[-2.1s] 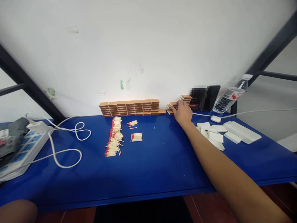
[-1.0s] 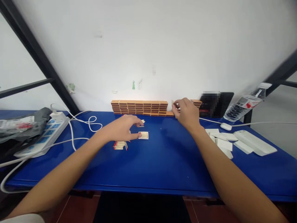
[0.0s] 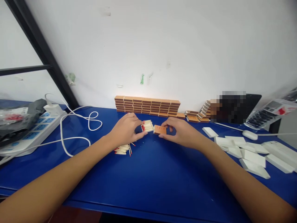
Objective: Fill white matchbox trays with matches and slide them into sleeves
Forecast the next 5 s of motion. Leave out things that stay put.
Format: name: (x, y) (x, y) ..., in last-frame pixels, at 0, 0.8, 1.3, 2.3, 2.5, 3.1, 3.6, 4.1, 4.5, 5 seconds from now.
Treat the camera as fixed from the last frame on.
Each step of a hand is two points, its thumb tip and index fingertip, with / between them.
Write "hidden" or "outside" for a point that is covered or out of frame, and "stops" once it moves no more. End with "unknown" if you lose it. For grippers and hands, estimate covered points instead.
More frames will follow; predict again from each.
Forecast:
orange matchbox sleeve: (160, 129) (152, 128) (169, 116) (182, 113) stops
white matchbox tray: (210, 132) (210, 132) (210, 132) (210, 132) (210, 132) (210, 133) (157, 138) (156, 139) (159, 143) (155, 139)
small bunch of red-tipped matches: (148, 122) (148, 122) (148, 122) (148, 122) (148, 122) (148, 122) (148, 122) (147, 122) (160, 131) (163, 131)
left hand: (147, 133)/(144, 126) (149, 136)/(150, 124) (147, 128)/(147, 121) (146, 128)/(148, 123) (146, 129)/(147, 124) (146, 130)/(148, 124) (145, 129)/(143, 121) (156, 150)/(158, 136) (156, 150)/(155, 146) (153, 145)/(152, 139)
right hand: (161, 135)/(163, 129) (155, 133)/(152, 124) (171, 121)/(171, 115) (181, 116)/(183, 114) (180, 117)/(181, 116) (201, 129)/(214, 132) (153, 139)/(154, 135) (146, 123)/(148, 122) (160, 131)/(163, 131) (166, 129)/(168, 131)

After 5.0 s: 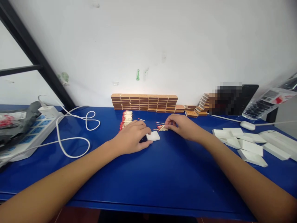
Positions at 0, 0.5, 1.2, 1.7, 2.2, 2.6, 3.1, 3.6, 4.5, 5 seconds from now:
white matchbox tray: (153, 136) (152, 131) (151, 131) (158, 146) (164, 155) (169, 162) (167, 155) (159, 142) (151, 134) (149, 132)
single red-tipped match: (142, 120) (142, 120) (142, 120) (142, 120) (142, 120) (142, 120) (141, 120) (142, 120) (154, 122) hidden
left hand: (151, 142)/(150, 136) (150, 136)/(153, 123) (150, 136)/(152, 125) (154, 149)/(158, 140) unknown
right hand: (164, 125)/(166, 127) (157, 128)/(158, 129) (154, 131)/(155, 134) unknown

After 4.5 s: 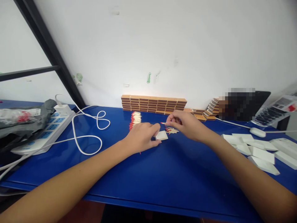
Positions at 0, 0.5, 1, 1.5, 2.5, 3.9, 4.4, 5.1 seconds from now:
white matchbox tray: (161, 136) (159, 133) (160, 132) (159, 132) (161, 133) (156, 126) stops
left hand: (158, 141)/(154, 136) (156, 138)/(151, 133) (156, 137)/(150, 132) (156, 137)/(152, 131) (158, 138)/(159, 125) (154, 132)/(158, 115) stops
right hand: (164, 123)/(167, 125) (163, 133)/(163, 134) (174, 131)/(173, 130) (173, 129)/(175, 131) (164, 130)/(164, 131) (170, 127)/(170, 129) (173, 134)/(175, 136) (168, 134)/(171, 136)

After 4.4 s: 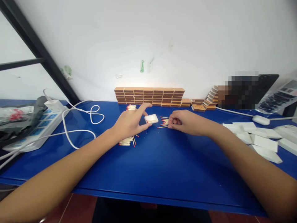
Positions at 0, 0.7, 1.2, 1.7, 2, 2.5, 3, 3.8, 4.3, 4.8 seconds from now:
white matchbox tray: (151, 119) (152, 120) (153, 120) (154, 124) (153, 123) (153, 123) (152, 122) (155, 125) (156, 128) (154, 124)
left hand: (148, 124)/(150, 106) (149, 124)/(151, 107) (149, 126)/(152, 109) (151, 128)/(155, 110) (150, 128)/(154, 109) (150, 128)/(154, 110) (149, 127)/(152, 109) (153, 130)/(157, 112) (154, 132)/(158, 116) (151, 129)/(155, 111)
right hand: (169, 126)/(171, 128) (164, 126)/(166, 128) (166, 119)/(167, 121) (167, 117)/(168, 119) (169, 123)/(171, 125) (168, 123)/(170, 125) (163, 126)/(166, 126) (161, 123)/(162, 125) (159, 125)/(160, 127) (168, 123)/(172, 125)

